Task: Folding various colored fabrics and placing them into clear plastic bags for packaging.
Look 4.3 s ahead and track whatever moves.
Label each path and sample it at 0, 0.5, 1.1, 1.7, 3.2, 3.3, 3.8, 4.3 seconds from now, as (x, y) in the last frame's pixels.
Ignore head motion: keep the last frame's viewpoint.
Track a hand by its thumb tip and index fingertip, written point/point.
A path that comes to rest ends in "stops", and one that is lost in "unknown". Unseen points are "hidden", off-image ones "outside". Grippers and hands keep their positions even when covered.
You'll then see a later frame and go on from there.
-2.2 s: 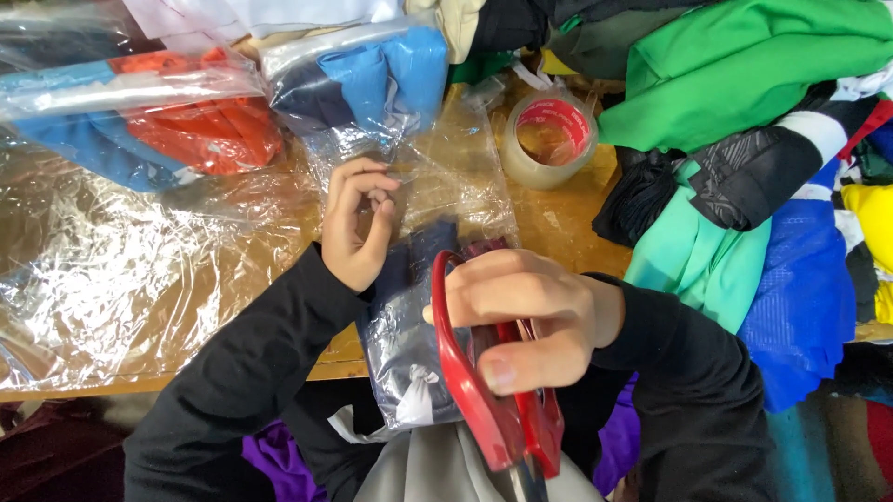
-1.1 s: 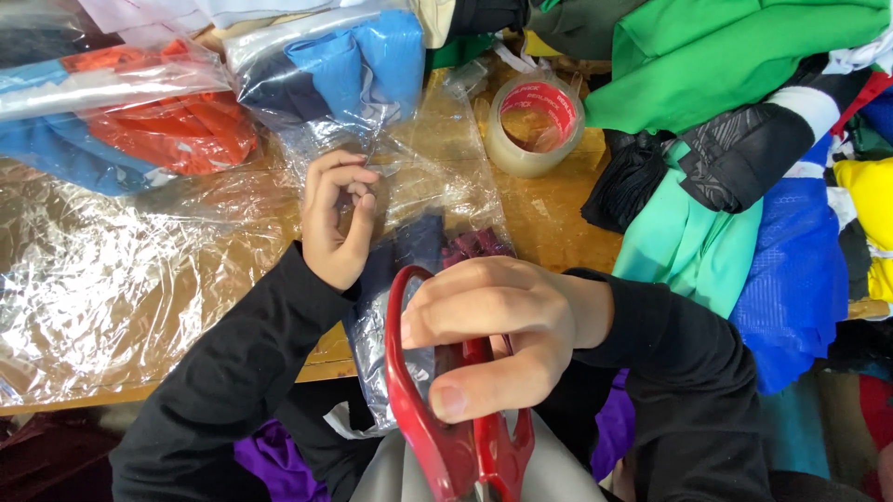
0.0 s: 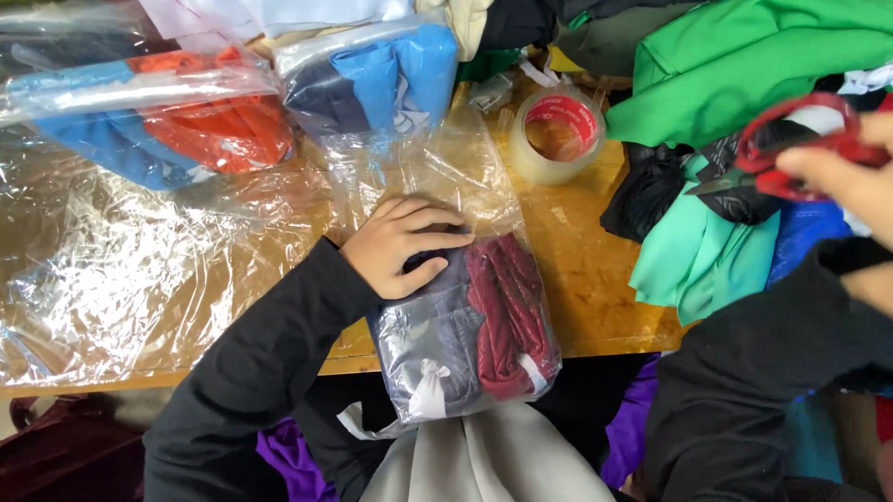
red-handled scissors: (774, 165) (729, 136) (679, 116) stops
clear plastic bag of navy and maroon fabric: (455, 293) (459, 289) (460, 288) (450, 318) (449, 308) (451, 311) (449, 308) (451, 303)
left hand: (444, 259)/(470, 241) (449, 255)/(466, 210) (464, 228)/(456, 172) (473, 248)/(461, 183) (470, 241)/(441, 163) (471, 240)/(441, 163) (464, 238)/(432, 165) (464, 228)/(424, 145)
right hand: (786, 156)/(804, 145) (750, 98)/(759, 111) (495, 181)/(481, 166) (483, 202)/(466, 168) (488, 213)/(515, 139) (490, 214)/(514, 141) (489, 192)/(495, 143) (492, 193)/(471, 176)

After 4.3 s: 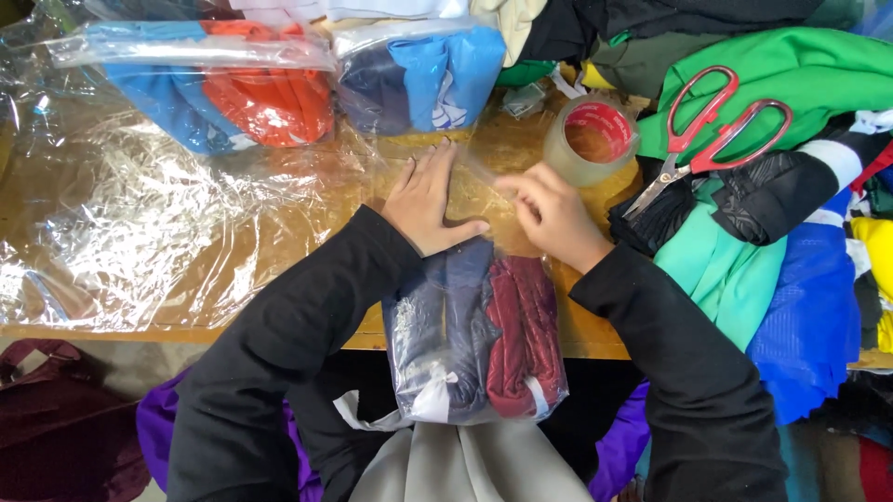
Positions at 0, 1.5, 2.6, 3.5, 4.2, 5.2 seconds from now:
left hand: (487, 229)/(458, 148) (440, 190)/(427, 173) (466, 226)/(468, 182) (463, 214)/(466, 161) (453, 183)/(437, 138) (454, 203)/(451, 156)
right hand: (517, 199)/(500, 180) (488, 209)/(469, 175) (487, 204)/(473, 191) (488, 210)/(487, 170) (495, 220)/(502, 186) (483, 215)/(469, 176)

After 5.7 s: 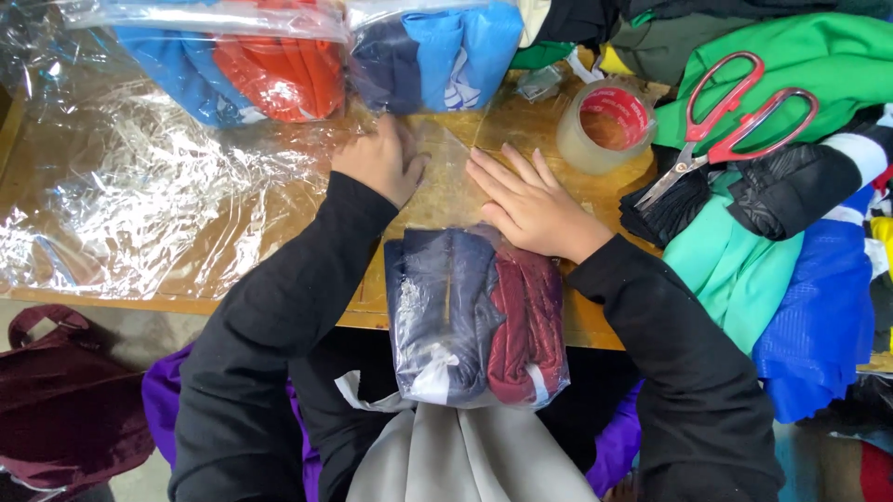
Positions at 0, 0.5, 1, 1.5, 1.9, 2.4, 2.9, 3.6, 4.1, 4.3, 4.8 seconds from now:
left hand: (424, 164)/(393, 137) (414, 155)/(359, 118) (455, 142)/(436, 141) (482, 235)/(496, 179) (469, 212)/(487, 180) (467, 218)/(489, 164) (429, 140)/(447, 113) (455, 191)/(487, 156) (462, 191)/(479, 175) (464, 196)/(483, 173) (466, 205)/(480, 171)
right hand: (487, 210)/(467, 165) (488, 211)/(467, 166) (492, 206)/(482, 161) (492, 211)/(497, 151) (496, 208)/(487, 147) (503, 215)/(486, 151) (489, 233)/(472, 176) (473, 227)/(488, 189) (488, 204)/(491, 179) (487, 209)/(484, 153) (490, 196)/(500, 196)

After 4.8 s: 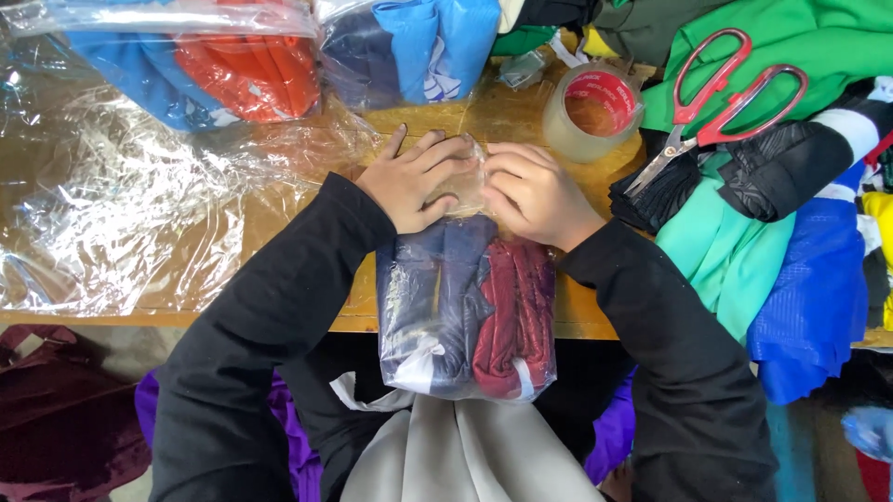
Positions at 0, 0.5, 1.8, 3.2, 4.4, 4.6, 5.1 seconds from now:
left hand: (455, 201)/(467, 165) (458, 207)/(470, 151) stops
right hand: (478, 191)/(488, 190) (481, 192)/(474, 174) (507, 165)/(505, 151) (634, 123)/(640, 114) (520, 170)/(517, 178) (485, 187)/(495, 203) (473, 209)/(477, 219)

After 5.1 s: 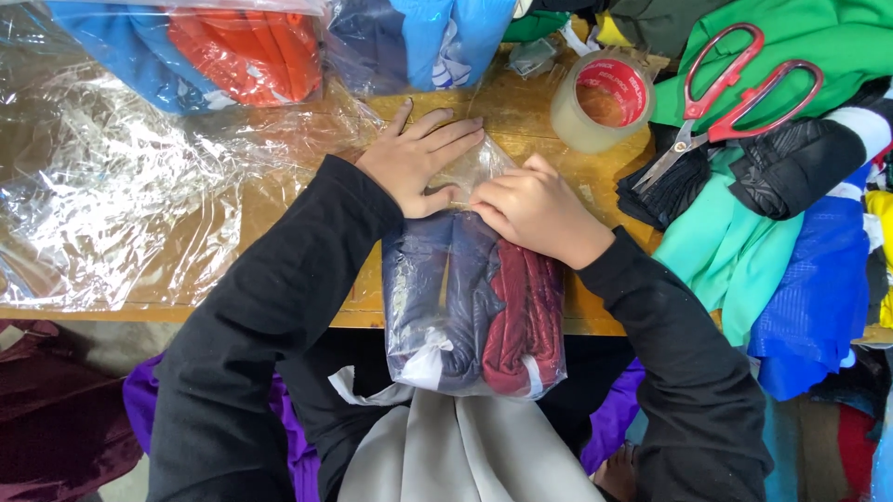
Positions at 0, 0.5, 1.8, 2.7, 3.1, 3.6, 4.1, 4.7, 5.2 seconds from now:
left hand: (453, 194)/(480, 134) (456, 192)/(482, 133) (466, 195)/(480, 132) (470, 195)/(470, 121) (452, 150)/(448, 155) (463, 150)/(458, 154) (461, 144)/(450, 158) (465, 134)/(450, 154) (474, 132)/(471, 148)
right hand: (481, 199)/(485, 210) (478, 213)/(492, 227) (510, 208)/(472, 196) (501, 177)/(512, 148) (503, 165)/(510, 156) (503, 162)/(505, 160) (497, 178)/(504, 164) (481, 173)/(502, 164) (491, 128)/(490, 137)

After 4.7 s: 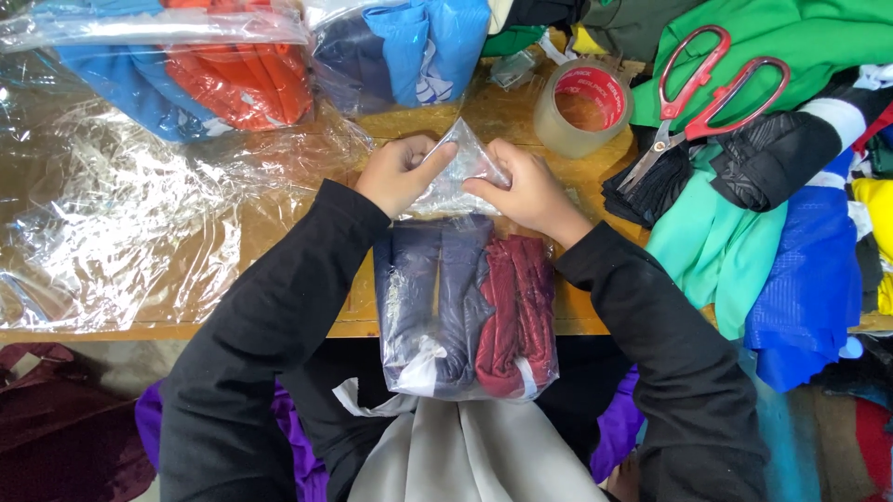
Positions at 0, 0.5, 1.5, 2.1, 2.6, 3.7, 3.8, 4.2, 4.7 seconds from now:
left hand: (451, 146)/(438, 165) (460, 144)/(458, 159) (470, 140)/(461, 150) (468, 145)/(467, 148) (469, 142)/(469, 146) (470, 168)/(455, 157) (470, 168)/(455, 156) (470, 163)/(455, 140) (459, 174)/(460, 142)
right hand: (469, 182)/(489, 173) (476, 138)/(475, 147) (487, 123)/(484, 131) (481, 123)/(481, 114) (477, 117)/(480, 116) (491, 167)/(501, 154) (486, 188)/(485, 180) (486, 193)/(480, 187) (496, 177)/(493, 151)

